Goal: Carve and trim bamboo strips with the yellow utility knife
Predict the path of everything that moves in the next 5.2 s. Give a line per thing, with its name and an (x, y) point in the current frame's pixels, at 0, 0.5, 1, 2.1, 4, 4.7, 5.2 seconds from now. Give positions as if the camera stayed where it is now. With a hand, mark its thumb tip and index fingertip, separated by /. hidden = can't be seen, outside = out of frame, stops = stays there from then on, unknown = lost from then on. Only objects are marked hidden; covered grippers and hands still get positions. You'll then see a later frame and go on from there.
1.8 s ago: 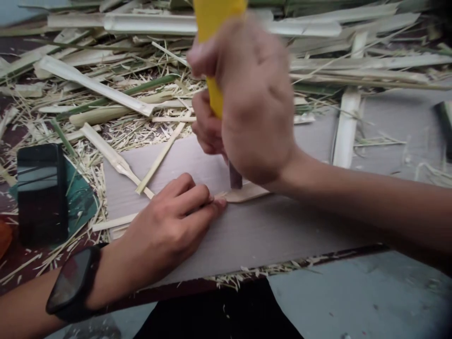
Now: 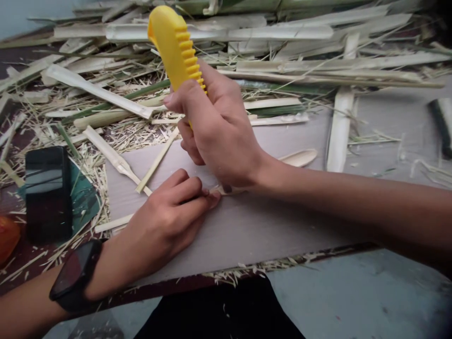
yellow utility knife: (186, 85) (185, 85) (187, 85) (206, 65) (192, 97) (183, 76) (200, 52)
right hand: (152, 81)/(178, 102) (158, 90)/(180, 104) (160, 92)/(181, 104) (174, 49)/(190, 74) (173, 82)/(183, 99) (157, 86)/(175, 96) (151, 45)/(142, 58)

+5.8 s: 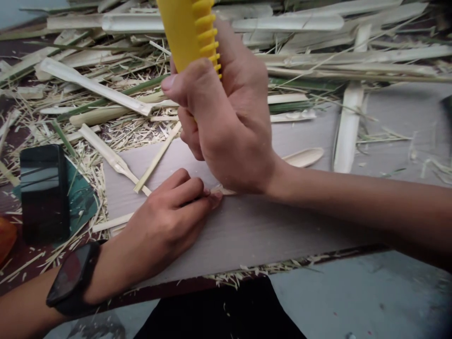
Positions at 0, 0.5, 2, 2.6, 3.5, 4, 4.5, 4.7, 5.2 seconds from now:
yellow utility knife: (198, 57) (200, 56) (197, 59) (195, 72) (224, 44) (202, 113) stops
carved bamboo strip with paddle-shaped end: (225, 190) (225, 189) (225, 189) (224, 190) (227, 187) (223, 195) (215, 212) (213, 215) (222, 220)
left hand: (211, 208)/(217, 205) (211, 209)/(219, 204) (211, 209)/(218, 204) (211, 208)/(217, 205) (211, 209)/(220, 200) (201, 203)/(214, 191) (204, 215)/(195, 219) (201, 223)/(185, 230) (215, 236)/(192, 239)
right hand: (164, 54)/(188, 76) (173, 53)/(185, 82) (170, 47)/(189, 77) (169, 73)/(185, 96) unknown

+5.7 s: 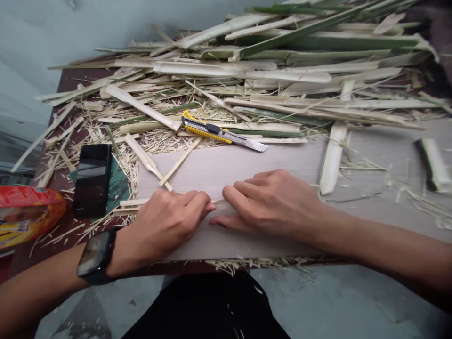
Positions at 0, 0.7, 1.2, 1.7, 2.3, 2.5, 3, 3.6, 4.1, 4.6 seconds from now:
carved bamboo strip with paddle-shaped end: (220, 204) (228, 216) (228, 214) (230, 218) (221, 204) (222, 210) (232, 225) (231, 223) (223, 208) (226, 207)
left hand: (213, 208)/(199, 213) (220, 220)/(203, 228) (219, 220)/(202, 226) (218, 223)/(202, 229) (213, 208)/(199, 216) (210, 214)/(201, 223) (218, 228)/(204, 239) (218, 225)/(202, 233) (214, 214)/(201, 222) (207, 212)/(205, 219)
right hand: (217, 214)/(242, 205) (221, 222)/(258, 214) (227, 211)/(252, 211) (223, 229)/(255, 217) (211, 223)/(240, 203) (213, 227)/(241, 210) (224, 227)/(255, 224) (223, 225)/(254, 221) (215, 217)/(243, 206) (234, 160)/(240, 156)

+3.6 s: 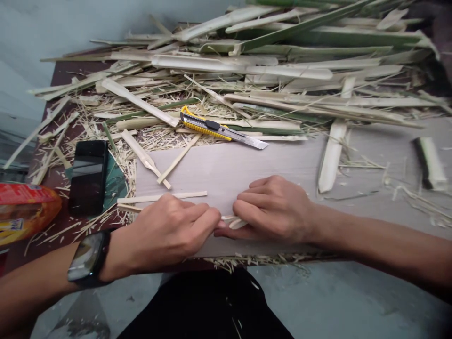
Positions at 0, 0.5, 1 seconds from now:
carved bamboo strip with paddle-shaped end: (230, 220) (222, 205) (225, 204)
left hand: (217, 223)/(201, 230) (213, 211)/(200, 220) (206, 209)/(203, 216)
right hand: (222, 222)/(253, 218) (214, 215)/(242, 204) (234, 157)/(240, 153)

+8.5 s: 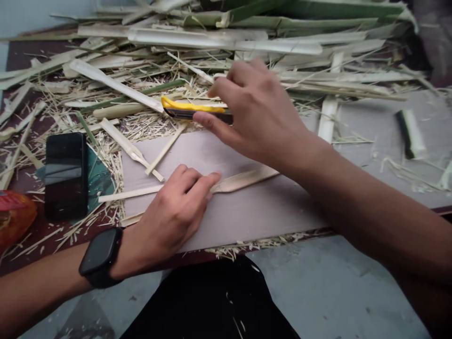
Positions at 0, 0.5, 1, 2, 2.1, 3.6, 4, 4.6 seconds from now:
carved bamboo strip with paddle-shaped end: (223, 186) (214, 197) (231, 209) (233, 225) (236, 228) (272, 200) (264, 216) (223, 207)
left hand: (207, 193)/(223, 175) (213, 200)/(203, 212) (224, 222)/(207, 234) (217, 227)/(206, 244) (223, 232)/(208, 249) (220, 324)/(207, 309) outside/(214, 328) (187, 202)/(188, 218)
right hand: (197, 115)/(213, 102) (213, 189)/(246, 191) (243, 218)/(252, 205) (223, 225)/(257, 224) (231, 224)/(259, 227) unknown

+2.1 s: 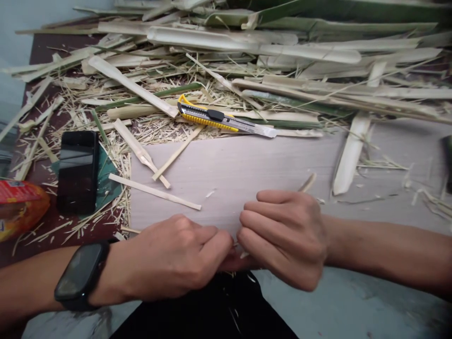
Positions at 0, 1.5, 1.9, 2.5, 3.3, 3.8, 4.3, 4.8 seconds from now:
carved bamboo strip with paddle-shaped end: (239, 249) (282, 220) (270, 236) (229, 228) outside (238, 212) (206, 150) (204, 153)
left hand: (226, 251)/(209, 264) outside/(202, 324) outside (192, 217)/(191, 233) (219, 310)/(208, 296) (207, 217)/(199, 215) (188, 170)/(185, 167) (191, 164)/(173, 165)

